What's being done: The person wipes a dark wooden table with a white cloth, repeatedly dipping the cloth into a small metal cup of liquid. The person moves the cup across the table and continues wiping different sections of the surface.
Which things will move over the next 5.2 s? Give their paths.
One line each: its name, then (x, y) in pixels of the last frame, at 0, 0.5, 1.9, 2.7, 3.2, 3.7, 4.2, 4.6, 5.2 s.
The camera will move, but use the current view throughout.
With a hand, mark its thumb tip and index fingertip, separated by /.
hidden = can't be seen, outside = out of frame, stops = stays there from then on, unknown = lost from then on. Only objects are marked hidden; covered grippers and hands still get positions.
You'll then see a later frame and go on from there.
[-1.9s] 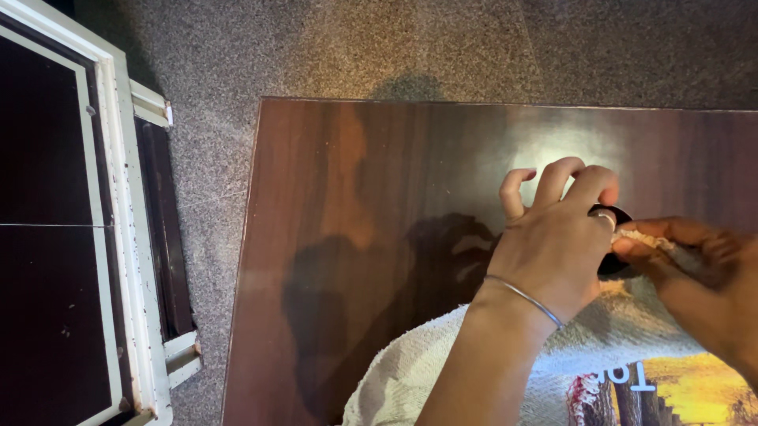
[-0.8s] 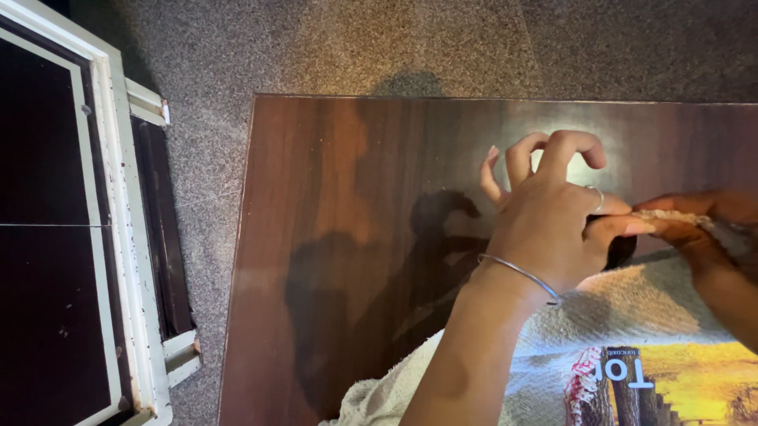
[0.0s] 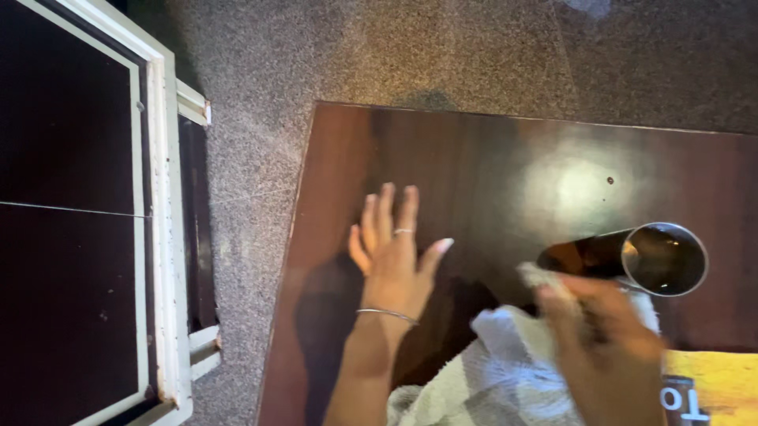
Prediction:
white cloth with red trim: (515, 373) (558, 337) (547, 291) (519, 253) (500, 245) (504, 292) (520, 368) (474, 331) (496, 318)
left hand: (446, 242)/(409, 188) (404, 214)/(349, 153) (407, 221)/(349, 155) (407, 218)/(349, 153) (403, 219)/(346, 150) (402, 224)/(342, 154) stops
right hand: (546, 294)/(554, 277) (444, 258)/(447, 250) (519, 189)/(526, 187) (442, 182)/(443, 179) (420, 161)/(418, 154) (444, 177)/(451, 167) (431, 303)/(438, 295) (510, 207)/(519, 211) (546, 191)/(553, 200)

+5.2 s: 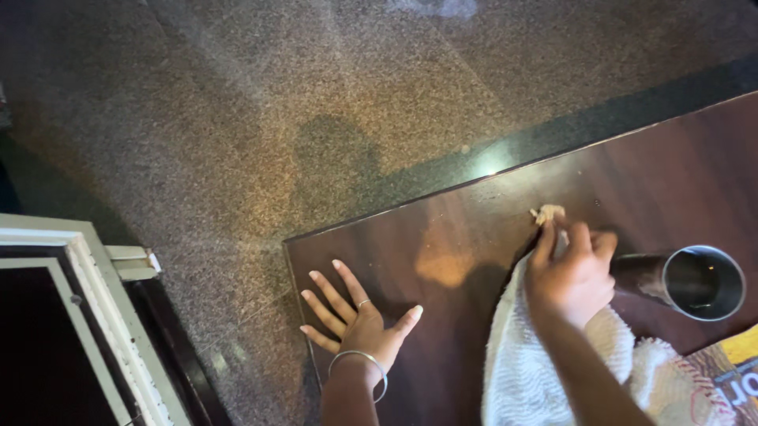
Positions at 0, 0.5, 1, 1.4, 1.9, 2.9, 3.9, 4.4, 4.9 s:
white cloth with red trim: (568, 367) (580, 333) (611, 385) outside (629, 413) (560, 354) (515, 325) (566, 351) (527, 332)
left hand: (424, 310)/(333, 265) (430, 310)/(341, 264) (429, 304)/(340, 257) (429, 306)/(339, 257) (436, 417)/(353, 301) (432, 413)/(353, 296) (432, 408)/(342, 297) (430, 402)/(324, 296) (429, 405)/(321, 299)
right hand: (547, 222)/(557, 227) (581, 178)/(593, 177) (448, 286)/(438, 271) (481, 265)/(480, 258) (513, 286)/(510, 276) (416, 337)/(398, 326) (375, 222)/(367, 214) (450, 344)/(408, 346) (376, 301)/(335, 292)

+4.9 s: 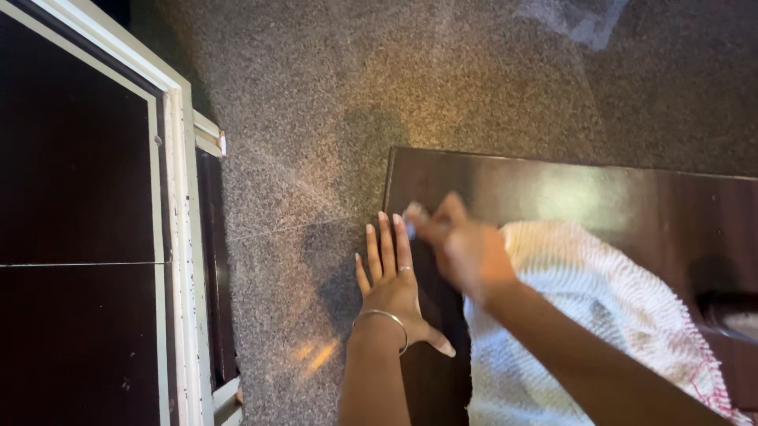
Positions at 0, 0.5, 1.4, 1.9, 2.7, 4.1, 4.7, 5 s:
white cloth with red trim: (586, 325) (555, 302) (638, 422) (650, 393) (622, 375) outside (644, 412) (639, 374)
left hand: (449, 353)/(390, 216) (456, 349)/(392, 212) (464, 341)/(415, 206) (463, 342)/(406, 204) (461, 344)/(405, 209) (457, 343)/(406, 206) (463, 348)/(410, 207) (466, 343)/(411, 205)
right hand: (439, 241)/(407, 215) (421, 166)/(417, 163) (491, 339)/(483, 309) (541, 307)/(531, 289) (497, 319)/(483, 286) (623, 313)/(631, 303) (592, 314)/(597, 291) (494, 297)/(484, 271)

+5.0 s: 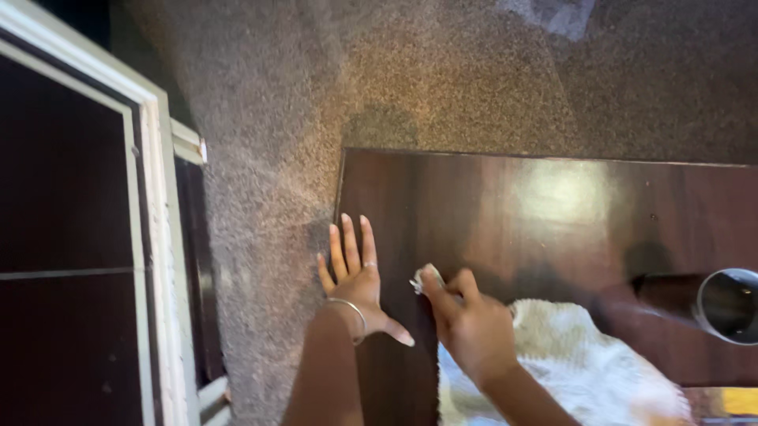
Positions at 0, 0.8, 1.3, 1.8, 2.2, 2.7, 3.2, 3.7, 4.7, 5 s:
white cloth with red trim: (563, 367) (549, 416) outside outside outside outside outside (502, 420) outside (418, 411)
left hand: (409, 344)/(356, 216) (385, 329)/(336, 256) (356, 325)/(296, 300) (359, 323)/(296, 297) (370, 333)/(293, 301) (368, 336)/(292, 304) (368, 337)/(291, 305) (363, 336)/(286, 303) (295, 366)/(266, 358) (290, 370)/(270, 358)
right hand: (439, 299)/(427, 276) (512, 342)/(509, 325) (477, 334)/(475, 318) (460, 351)/(462, 336) (533, 355)/(543, 352) (523, 324)/(537, 325) (531, 312)/(549, 303) (456, 307)/(476, 305) (352, 394)/(319, 382) (356, 304)/(336, 298)

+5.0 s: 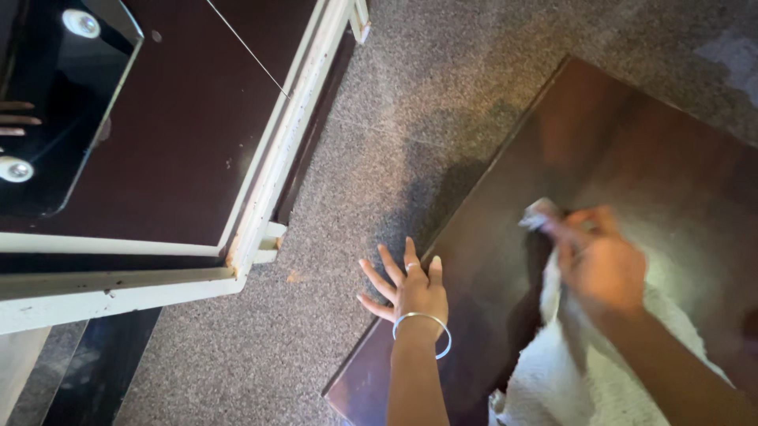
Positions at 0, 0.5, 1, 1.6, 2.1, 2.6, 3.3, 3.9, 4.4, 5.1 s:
white cloth with red trim: (586, 361) (563, 334) (582, 344) (595, 362) (576, 327) (614, 374) (575, 409) (570, 403) outside outside
left hand: (437, 263)/(408, 243) (432, 260)/(406, 238) (431, 262)/(403, 238) (428, 255)/(403, 236) (427, 250)/(410, 237) (441, 237)/(407, 221) (465, 354)/(413, 269) (464, 354)/(413, 266) (458, 353)/(408, 266) (537, 369)/(509, 312)
right hand: (559, 237)/(545, 220) (507, 256)/(489, 233) (470, 276)/(446, 254) (486, 315)/(468, 295) (506, 208)/(500, 194) (516, 342)/(493, 315) (568, 314)/(566, 293) (524, 325)/(508, 297) (486, 379)/(473, 344) outside/(699, 392)

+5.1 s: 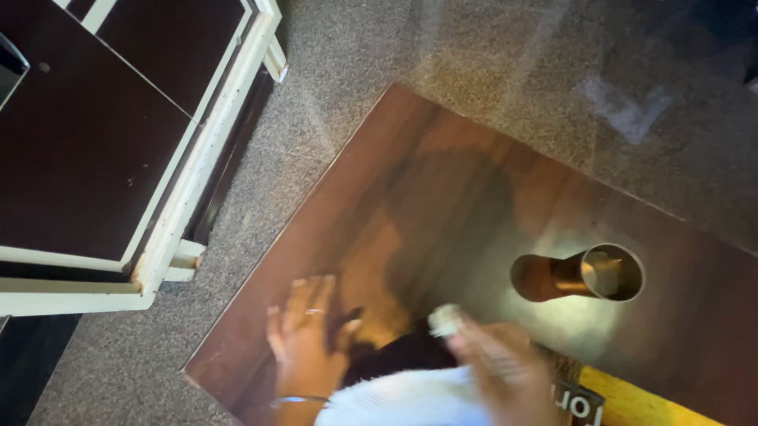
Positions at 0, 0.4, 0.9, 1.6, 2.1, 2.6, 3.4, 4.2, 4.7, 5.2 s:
white cloth with red trim: (415, 400) (611, 377) (623, 372) (608, 379) (584, 392) (561, 377) (566, 348) (510, 349) (501, 342) (523, 314)
small metal cup: (599, 272) (599, 272) (602, 301) (605, 313) (587, 299) (552, 266) (525, 229) (514, 190) stops
left hand: (356, 324)/(327, 278) (587, 305)/(592, 274) (601, 314)/(608, 240) (622, 328)/(613, 257) (599, 318)/(584, 251) (569, 288)/(543, 224) (544, 245)/(518, 193) (502, 261)/(431, 182) (501, 268)/(420, 192) (501, 268)/(418, 194)
right hand: (460, 343)/(457, 317) (634, 296)/(638, 287) (626, 299)/(612, 295) (617, 317)/(613, 298) (601, 309)/(593, 292) (563, 267)/(557, 260) (590, 241)/(598, 233) (549, 290)/(553, 285) (521, 295)/(524, 273) (546, 271)/(551, 242)

